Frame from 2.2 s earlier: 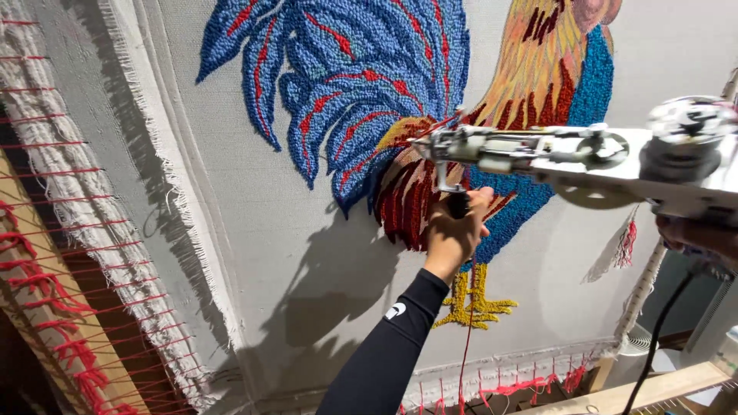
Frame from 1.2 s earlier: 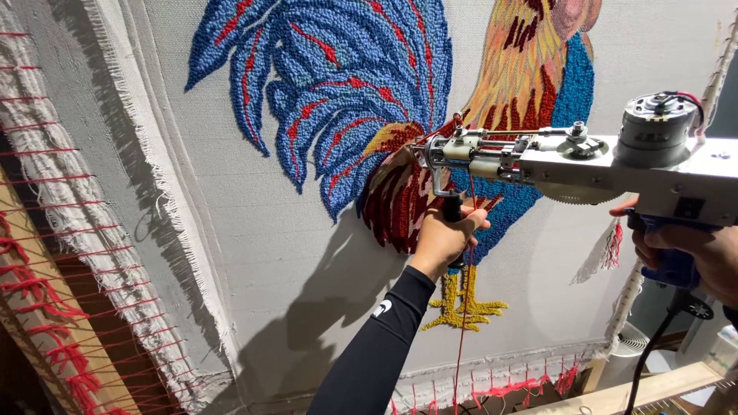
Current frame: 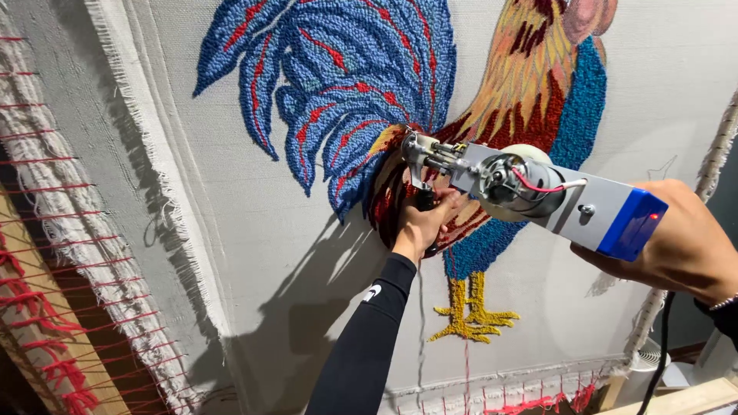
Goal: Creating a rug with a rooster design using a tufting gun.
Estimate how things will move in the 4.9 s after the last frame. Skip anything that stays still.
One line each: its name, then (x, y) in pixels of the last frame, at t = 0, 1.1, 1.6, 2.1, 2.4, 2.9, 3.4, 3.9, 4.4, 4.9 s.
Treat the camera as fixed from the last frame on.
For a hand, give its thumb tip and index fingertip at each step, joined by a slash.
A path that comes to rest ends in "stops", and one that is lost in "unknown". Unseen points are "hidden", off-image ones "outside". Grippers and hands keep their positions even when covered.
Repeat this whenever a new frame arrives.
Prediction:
silver and blue tufting gun: (525, 196) (522, 197) (629, 191) (645, 172) (635, 182) (623, 187) (631, 191) (622, 193) (624, 193) (623, 200)
left hand: (455, 198)/(460, 196) (451, 195)/(453, 192) (503, 208)/(503, 217) (416, 165)/(399, 160) (405, 164)/(401, 165) (402, 167)/(394, 165) (397, 164)/(391, 168) (408, 170)/(399, 169) (409, 173)/(404, 179) (495, 222)/(500, 214)
right hand: (578, 249)/(592, 226) (570, 246)/(587, 222) (693, 273)/(668, 238) outside/(719, 246) (681, 273)/(648, 249) (671, 278)/(638, 252) (681, 279)/(645, 255) (673, 280)/(639, 258) (675, 281)/(645, 255) (673, 277)/(639, 252)

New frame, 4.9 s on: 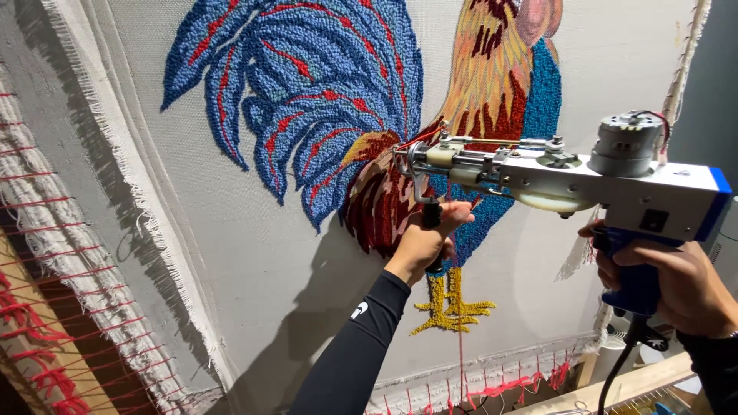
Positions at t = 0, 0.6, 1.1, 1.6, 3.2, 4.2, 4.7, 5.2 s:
silver and blue tufting gun: (577, 184) (568, 178) (530, 168) (504, 176) (470, 184) (580, 149) (573, 162) (567, 171)
left hand: (462, 212)/(467, 205) (456, 200)/(464, 205) (438, 188)/(440, 192) (426, 180)/(428, 180) (413, 183)/(415, 194) (471, 185)/(471, 189) (380, 163)/(369, 156) (417, 202)/(414, 192)
right hand: (625, 253)/(596, 232) (614, 239)/(582, 230) (557, 227)/(548, 211) (538, 225)/(541, 179) (538, 226)/(523, 183) unknown

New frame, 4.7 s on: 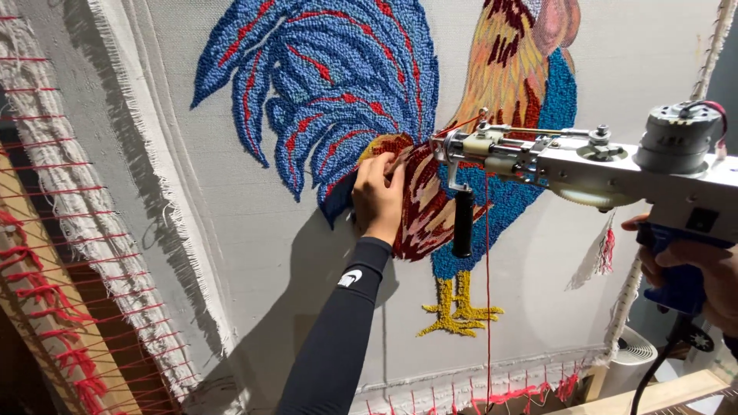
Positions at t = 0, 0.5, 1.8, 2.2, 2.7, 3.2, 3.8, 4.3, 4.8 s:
silver and blue tufting gun: (598, 169) (591, 179) (570, 179) (546, 172) (544, 178) (528, 174) (518, 179) (569, 182) (624, 178)
left hand: (402, 164)/(391, 156) (436, 204)/(434, 194) (462, 201)/(465, 202) (447, 189)/(435, 203) (449, 192)/(448, 204) (440, 185)/(438, 201) (436, 184)/(401, 199) (467, 196)/(470, 200) (499, 202)/(498, 208)

